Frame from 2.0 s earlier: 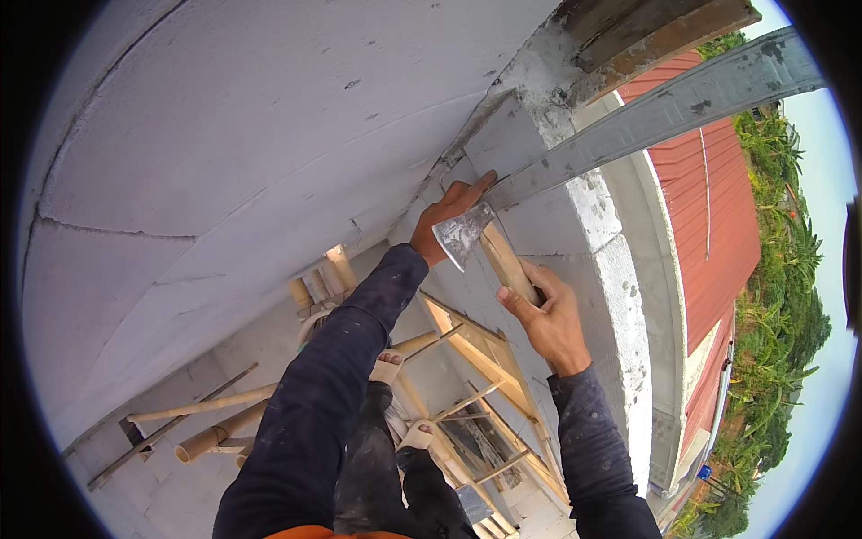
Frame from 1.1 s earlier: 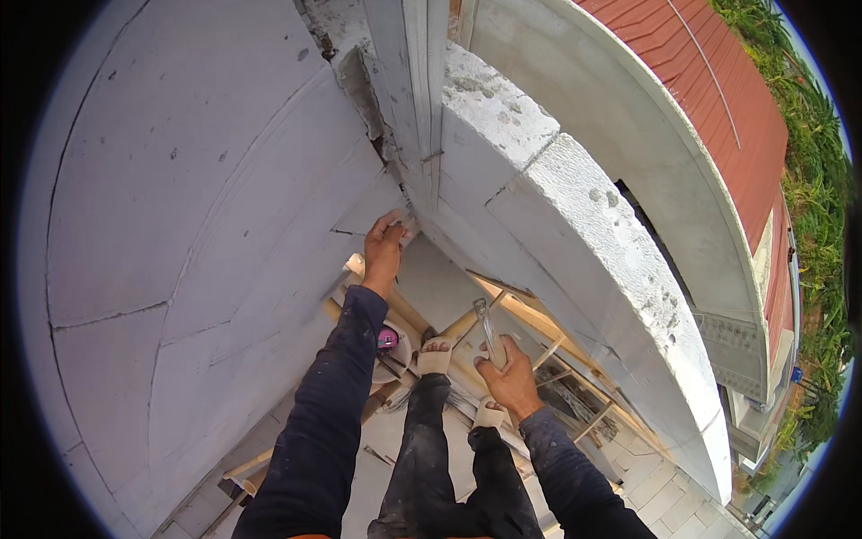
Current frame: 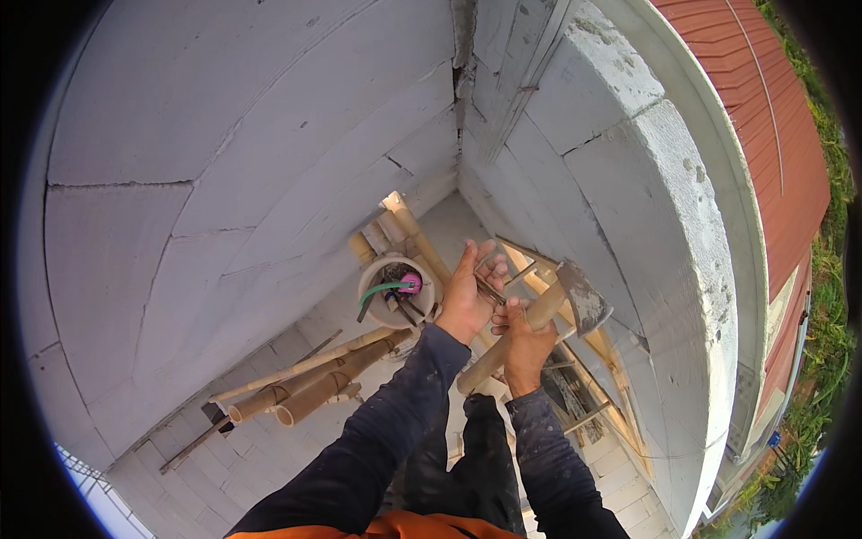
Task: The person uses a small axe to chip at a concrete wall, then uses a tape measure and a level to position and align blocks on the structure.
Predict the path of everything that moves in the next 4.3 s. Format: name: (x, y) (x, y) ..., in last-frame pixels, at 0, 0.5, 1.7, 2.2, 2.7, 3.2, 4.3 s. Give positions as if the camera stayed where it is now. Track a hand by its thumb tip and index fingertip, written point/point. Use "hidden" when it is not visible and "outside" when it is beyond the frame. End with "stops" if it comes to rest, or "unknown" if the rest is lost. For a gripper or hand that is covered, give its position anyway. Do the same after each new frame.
small axe with wooden handle: (543, 313) (557, 299) (528, 249) (521, 239) (481, 172) stops
steel nail: (493, 292) (508, 290) (466, 148) (492, 135) hidden hidden hidden
left hand: (470, 240)/(490, 244) (454, 241)/(477, 239) (456, 147)/(463, 147) (488, 138)/(496, 137) (490, 141)/(498, 138) (495, 143)/(499, 139) (510, 159)/(501, 136)
right hand: (513, 297)/(510, 304) (527, 277)/(527, 291) (517, 253)/(523, 254) (521, 273)/(541, 255) (496, 206)/(508, 181) (500, 211)/(506, 181) (503, 211)/(503, 181)

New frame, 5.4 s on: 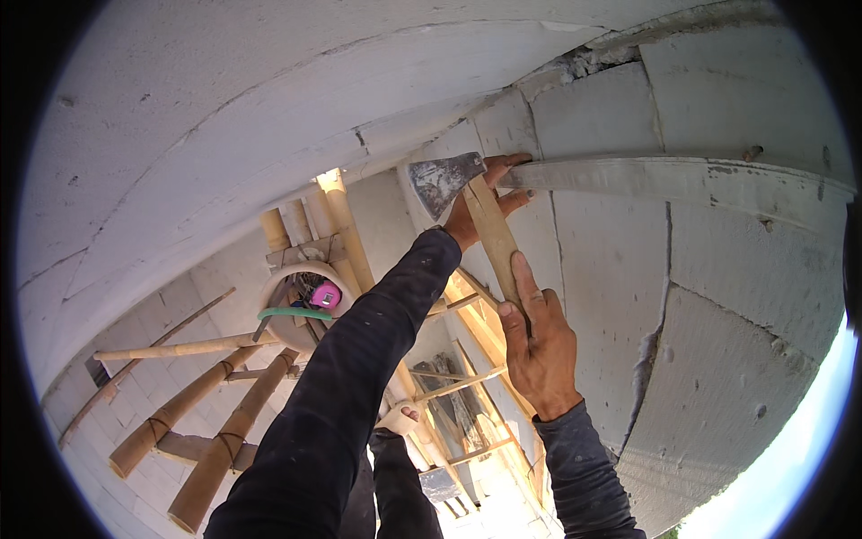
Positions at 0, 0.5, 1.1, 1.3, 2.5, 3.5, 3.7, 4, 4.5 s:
small axe with wooden handle: (490, 229) (511, 224) (504, 255) (517, 279) (575, 298) (501, 324) (499, 301) (490, 263) (502, 248)
steel nail: hidden hidden hidden (453, 258) (516, 373) (515, 183) (516, 185) (512, 181) (518, 186)
left hand: (532, 196)/(527, 159) (535, 199)/(523, 160) (480, 200)/(474, 172) (459, 241)/(465, 211) (500, 377)/(494, 381) (498, 179)/(499, 191) (498, 181)/(498, 193) (496, 178)/(497, 185) (499, 185)/(498, 188)
right hand: (508, 308)/(520, 260) (518, 296)/(533, 251) (504, 321)/(525, 292) (492, 335)/(500, 327) (534, 368)/(539, 366) (498, 373)/(517, 355) (507, 349)/(527, 330) (508, 317)/(524, 298) (511, 304)/(527, 288)

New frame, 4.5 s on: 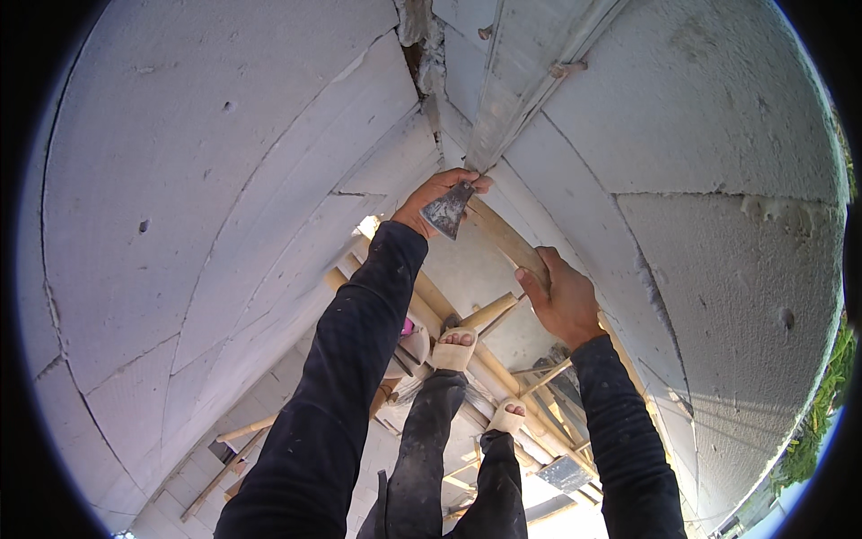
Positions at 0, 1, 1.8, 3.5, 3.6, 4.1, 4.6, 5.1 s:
small axe with wooden handle: (494, 230) (494, 230) (458, 253) (447, 233) (460, 208) (510, 279) (546, 373) (543, 205)
left hand: (471, 177)/(475, 180) (462, 173)/(475, 175) (476, 200)/(478, 183) (470, 182)/(457, 175) (468, 183)/(454, 174) (458, 184)/(443, 148) (513, 137)/(471, 111) (508, 139)/(464, 113)
right hand: (520, 279)/(538, 257) (521, 270)/(539, 253) (501, 292)/(517, 265) (492, 264)/(512, 246) (493, 258)/(514, 244) (521, 327)/(537, 316) (539, 410)/(551, 401) (557, 315)/(592, 286)

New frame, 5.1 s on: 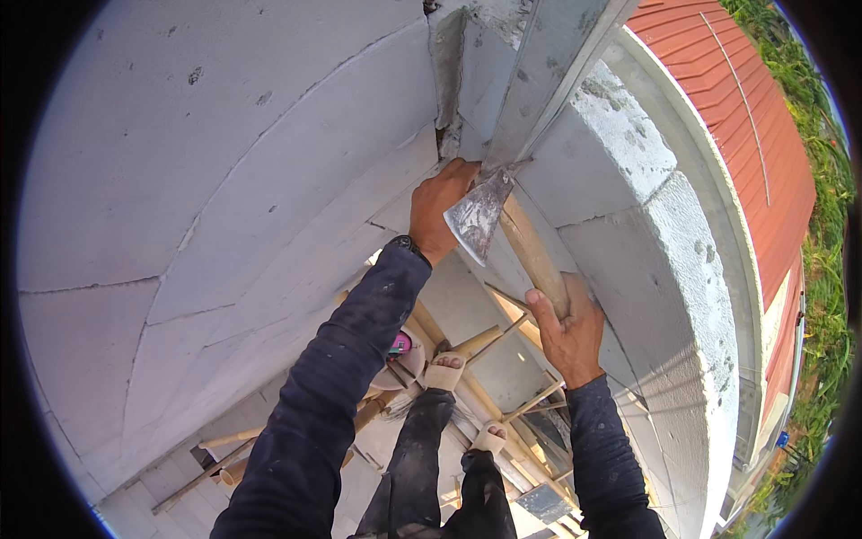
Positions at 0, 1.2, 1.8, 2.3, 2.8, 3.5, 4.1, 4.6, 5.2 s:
small axe with wooden handle: (516, 237) (487, 244) (581, 398) (557, 419) (526, 463) (502, 489) (510, 477) stops
plumb bob with blue string spool and wooden block: hidden hidden hidden hidden hidden (378, 359) (382, 369) (361, 378) (358, 374)
left hand: (499, 198)/(473, 180) (494, 197)/(483, 177) (503, 132)/(494, 109) (368, 353)/(374, 345) (352, 387)/(365, 388) (381, 365)/(369, 358) (376, 375)/(370, 371) (354, 386)/(353, 384) (351, 374)/(356, 377)
right hand: (522, 302)/(547, 289) (512, 318)/(533, 306) (542, 428)/(552, 408) (532, 446)/(541, 445) (512, 479)/(520, 477) (499, 503)/(509, 500) (504, 495)/(506, 497) stops

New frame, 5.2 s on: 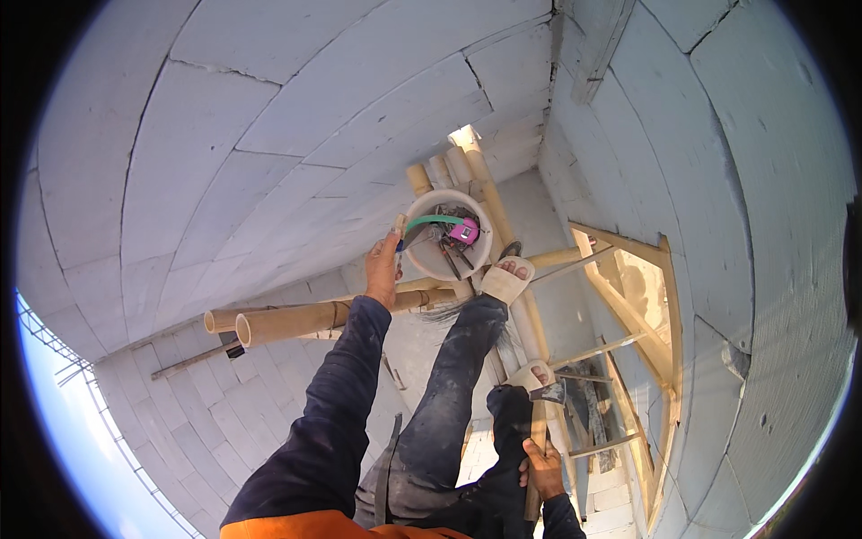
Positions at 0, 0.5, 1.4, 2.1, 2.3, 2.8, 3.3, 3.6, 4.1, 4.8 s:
small axe with wooden handle: (539, 427) (539, 429) (526, 382) (543, 399) (542, 402) (566, 390) (549, 386) (550, 393) (539, 405) (524, 415)
plumb bob with blue string spool and wooden block: (399, 239) (380, 251) (387, 266) (421, 253) (415, 251) (418, 253) (421, 254) (423, 255) (422, 258) (425, 230)
left hand: (390, 236)/(396, 244) (371, 240)/(389, 251) (370, 255)/(399, 262) (421, 249)/(436, 257) (430, 244)/(432, 245) (452, 268)/(450, 266) (435, 261)/(442, 260) (428, 257)/(441, 257) (411, 249)/(432, 253) (418, 223)/(431, 224)
right hand: (526, 441)/(527, 447) (521, 445)/(525, 446) (507, 403)/(511, 400) (527, 422)/(533, 413) (530, 424)/(534, 416) (555, 416)/(565, 407) (542, 411)/(549, 399) (544, 412)/(549, 403) (528, 428)/(541, 416) (510, 430)/(522, 417)

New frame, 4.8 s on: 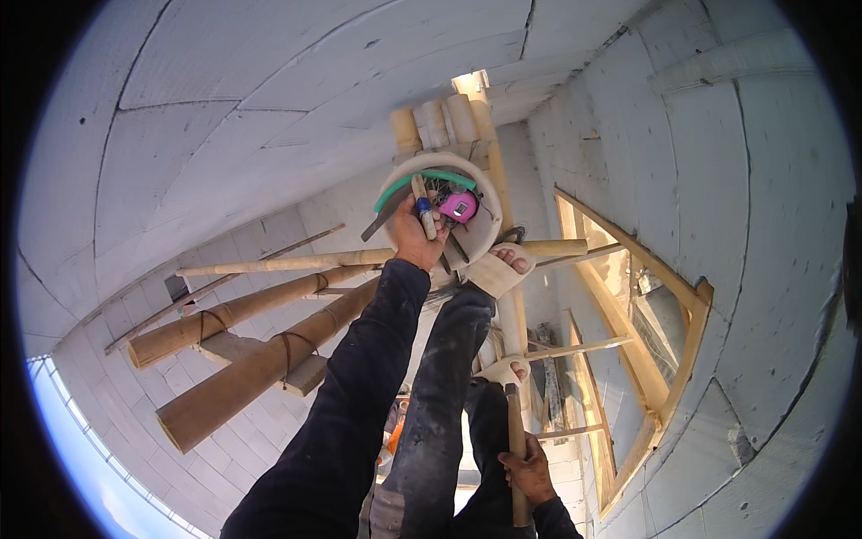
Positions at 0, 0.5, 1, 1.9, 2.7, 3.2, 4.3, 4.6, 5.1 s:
small axe with wooden handle: (516, 438) (518, 438) (514, 432) (523, 424) (466, 247) hidden (484, 258) stops
pink tape measure: (459, 206) (459, 206) (459, 206) (431, 224) (430, 336) (510, 357) (504, 350) (516, 345) (489, 359)
plumb bob with blue string spool and wooden block: (424, 208) (464, 189) (461, 186) (455, 179) hidden hidden hidden (430, 202) (520, 237)
left hand: (412, 193)/(430, 197) (442, 194)/(451, 191) (457, 216)/(451, 187) (421, 224)/(419, 218) (395, 315)/(416, 313) (477, 334)/(493, 340) (474, 327)/(493, 333) (485, 322)/(499, 329) (457, 329)/(474, 340)
right hand: (501, 456)/(512, 438) (501, 451)/(511, 435) (498, 450)/(507, 433) (506, 444)/(513, 425) (472, 262)/(482, 229) (414, 220)/(404, 197) (445, 192)/(443, 185) (436, 205)/(438, 199) (524, 245)/(516, 237)

